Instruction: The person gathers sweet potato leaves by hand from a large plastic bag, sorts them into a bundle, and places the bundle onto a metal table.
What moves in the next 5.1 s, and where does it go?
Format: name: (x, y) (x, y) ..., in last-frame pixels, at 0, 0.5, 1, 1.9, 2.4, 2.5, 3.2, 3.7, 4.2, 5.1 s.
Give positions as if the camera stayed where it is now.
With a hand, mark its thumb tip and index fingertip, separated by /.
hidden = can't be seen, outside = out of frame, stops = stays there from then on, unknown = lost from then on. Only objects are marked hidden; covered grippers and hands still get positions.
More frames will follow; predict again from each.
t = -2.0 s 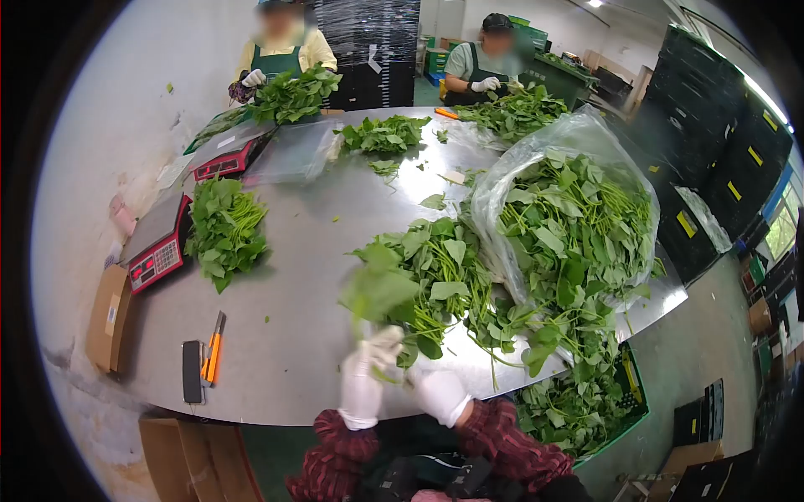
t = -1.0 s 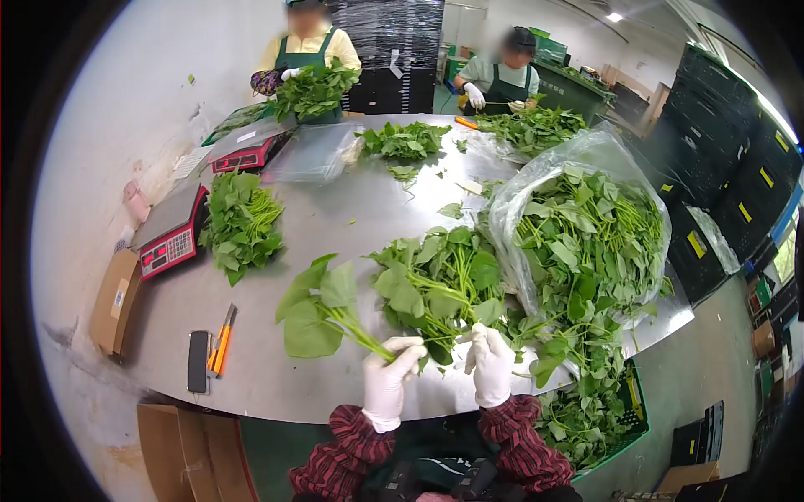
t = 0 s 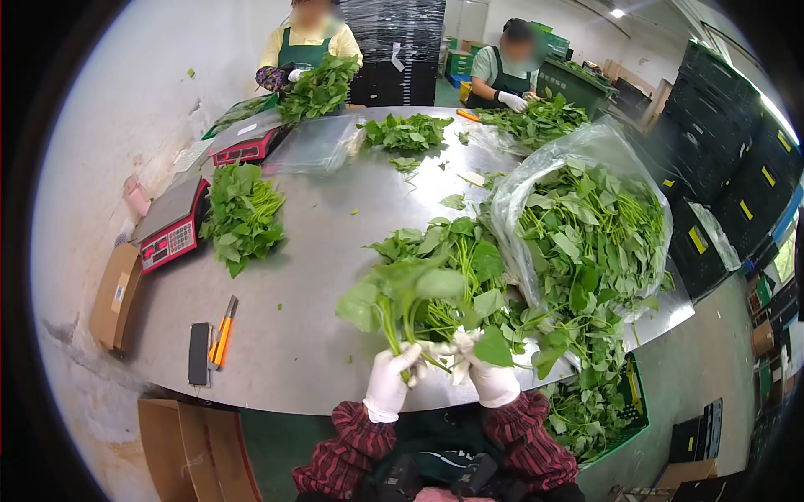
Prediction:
bundle of sweet potato leaves: (392, 305) (293, 319) (298, 321) (350, 320) (318, 315) (313, 309) (355, 299) (383, 298) (397, 300) (343, 305)
left hand: (415, 345)/(427, 351) (323, 319)/(335, 318) (345, 334)/(348, 332) (422, 340)/(432, 345) (352, 333)/(359, 336) (346, 337)/(349, 335) (403, 322)/(406, 327) (418, 335)/(419, 343) (419, 332)/(419, 329) (378, 333)/(384, 338)
right hand: (463, 340)/(458, 340) (537, 350)/(541, 346) (471, 271)/(480, 277) (464, 322)/(465, 334) (461, 292)/(477, 304) (464, 286)/(475, 298) (439, 344)/(441, 341) (421, 323)/(425, 334) (416, 350)/(417, 356) (619, 378)/(629, 381)

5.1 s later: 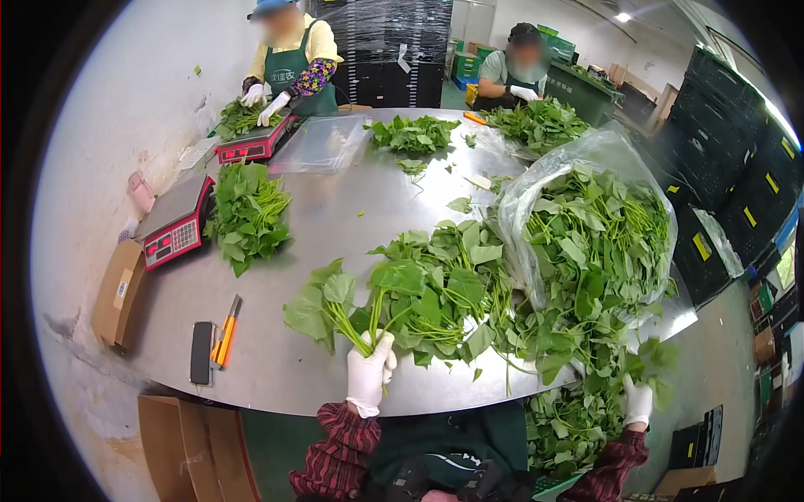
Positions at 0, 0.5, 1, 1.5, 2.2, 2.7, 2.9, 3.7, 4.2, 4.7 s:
bundle of sweet potato leaves: (349, 307) (371, 317) (411, 323) (414, 315) (295, 323) (351, 313) (365, 313) (334, 314) (373, 321) (320, 323)
left hand: (385, 336)/(391, 341) (418, 354)/(426, 351) (455, 388)/(455, 392) (442, 374)/(439, 372) (339, 346)/(343, 345) (418, 338)/(419, 333) (421, 339)/(423, 338) (368, 338)/(379, 333) (408, 361)/(414, 356) (337, 347)/(345, 333)
right hand: (622, 384)/(632, 387) (470, 367)/(470, 377) (451, 348)/(448, 357) (422, 373)/(433, 375) (446, 320)/(455, 323) (437, 343)/(441, 345) (434, 358)/(440, 356) (550, 319)/(559, 339) (435, 356)/(440, 371) (457, 347)/(460, 343)

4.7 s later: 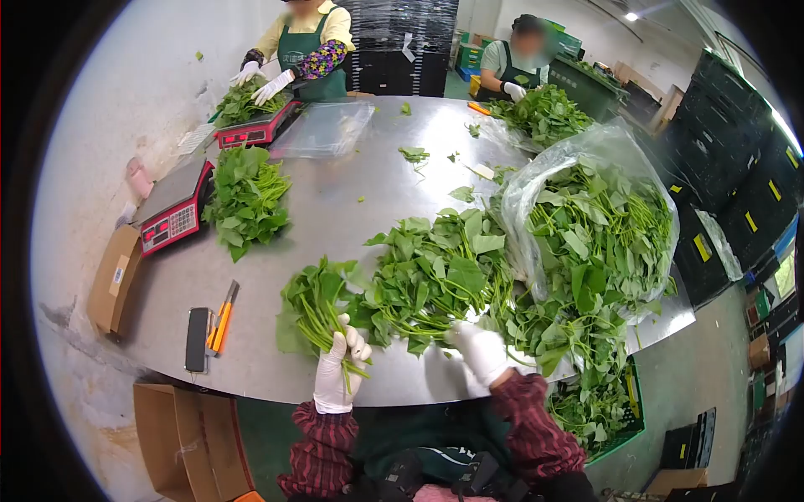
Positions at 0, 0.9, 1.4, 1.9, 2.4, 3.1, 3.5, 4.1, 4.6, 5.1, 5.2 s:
bundle of sweet potato leaves: (319, 309) (331, 304) (279, 295) (351, 314) (351, 310) (292, 319) (293, 324) (346, 312) (352, 312) stops
left hand: (336, 334)/(344, 320) (401, 323)/(390, 322) (342, 302)/(331, 307) (411, 342)/(398, 338) (399, 329)/(393, 316) (324, 328)/(336, 327) (336, 333)/(338, 327) (415, 328)/(414, 322) (413, 332)/(411, 323) (413, 337)/(410, 329) (418, 340)/(411, 333)
right hand: (457, 337)/(460, 333) (429, 339)/(440, 338) (489, 343)/(492, 335) (411, 352)/(422, 353) (496, 315)/(508, 317) (440, 338)/(443, 335) (445, 301)/(454, 306) (432, 335)/(435, 339) (415, 353)/(421, 351) (460, 323)/(467, 323) (426, 353)/(431, 351)

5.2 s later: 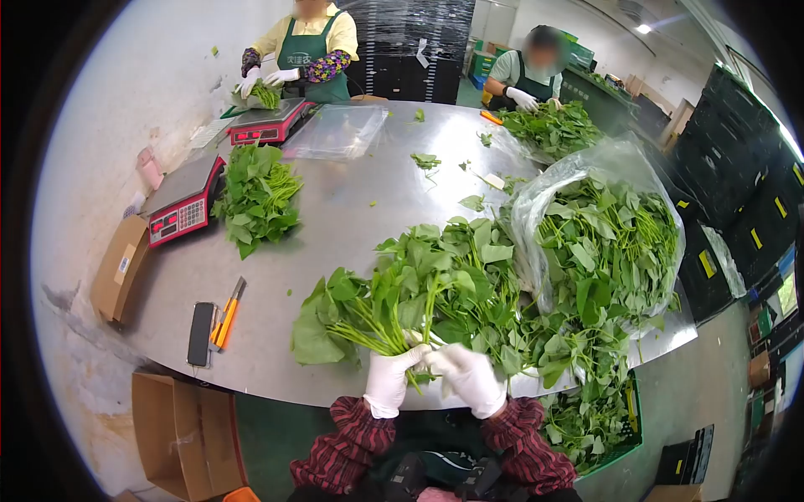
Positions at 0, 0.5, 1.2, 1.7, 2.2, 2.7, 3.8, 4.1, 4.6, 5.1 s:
bundle of sweet potato leaves: (364, 314) (364, 314) (334, 310) (290, 308) (348, 319) (348, 313) (331, 317) (338, 318) (377, 295) (344, 297)
left hand: (424, 346)/(418, 339) (412, 356)/(409, 350) (358, 333)/(367, 334) (311, 327)/(322, 312) (403, 335)/(409, 330) (407, 345)/(403, 331) (381, 332)/(377, 330) (394, 333)/(389, 331) (434, 317)/(425, 308) (394, 314)/(385, 311)
right hand: (431, 359)/(436, 358) (475, 321)/(476, 334) (407, 380)/(417, 380) (449, 338)/(452, 340) (435, 345)/(440, 347) (439, 339)/(441, 347) (448, 311)/(456, 315) (475, 306)/(481, 313) (448, 335)/(456, 336) (498, 314)/(507, 303)

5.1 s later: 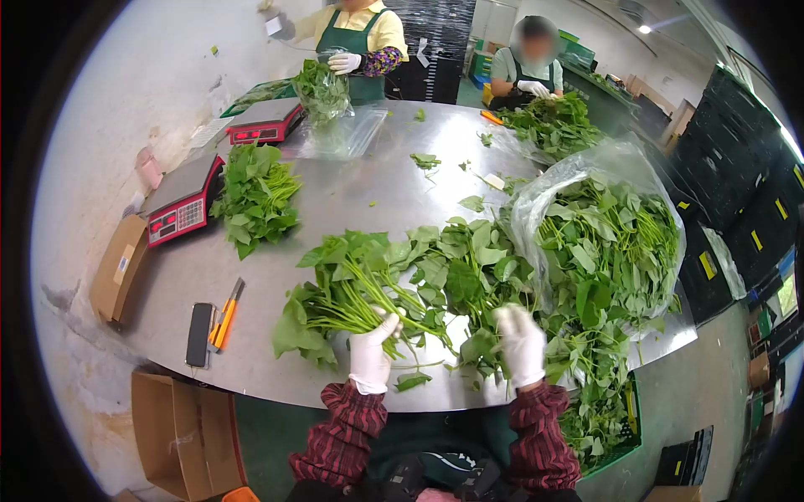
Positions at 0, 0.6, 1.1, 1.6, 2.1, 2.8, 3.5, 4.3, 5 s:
bundle of sweet potato leaves: (342, 299) (324, 294) (338, 303) (305, 300) (320, 287) (320, 256) (299, 241) (297, 294) (338, 318)
left hand: (392, 316)/(383, 313) (350, 313)/(364, 316) (362, 332)/(383, 335) (351, 341)/(356, 333) (386, 316)/(382, 313) (366, 303)/(367, 298) (339, 297)/(340, 291) (349, 309)/(350, 308) (324, 319)/(317, 297)
right hand: (497, 317)/(506, 306) (447, 352)/(462, 367) (448, 332)/(454, 343) (429, 313)/(431, 313) (429, 315)/(432, 319) (496, 292)/(499, 303) (485, 318)/(496, 317) (457, 321)/(447, 339) (423, 372)/(430, 381)

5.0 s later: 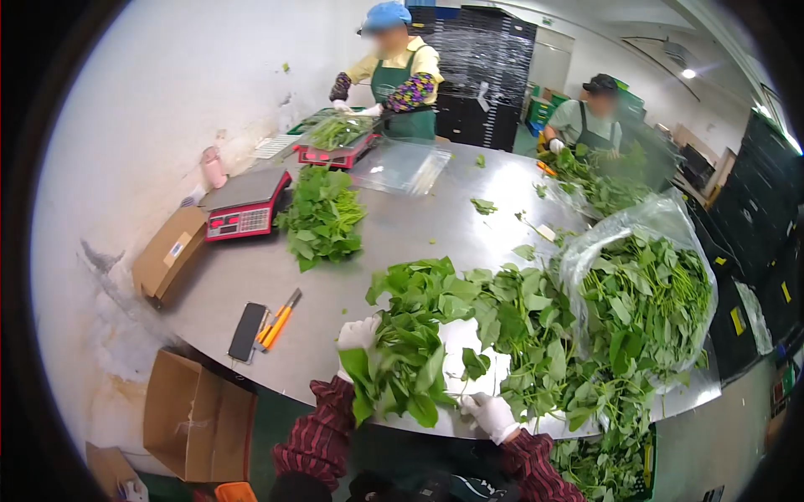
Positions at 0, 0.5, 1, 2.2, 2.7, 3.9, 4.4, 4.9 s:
bundle of sweet potato leaves: (404, 336) (366, 310) (428, 349) (353, 194) (386, 199) (354, 225) stops
leafy sweet potato sprig: hidden hidden hidden hidden (520, 301) (509, 288) (473, 300) (507, 308)
left hand: (380, 338)/(378, 318) (410, 350)/(412, 343) (477, 389)/(484, 371) (366, 204)/(376, 174) (404, 223)/(411, 214) (448, 385)/(454, 373) (483, 356)/(474, 357) (498, 391)/(486, 391)
right hand: (463, 400)/(467, 409) (454, 400)/(468, 394) (446, 404)/(461, 375) (494, 400)/(499, 393) (526, 347)/(542, 350) (516, 341)/(519, 345) (485, 382)/(486, 381) (504, 368)/(503, 374)

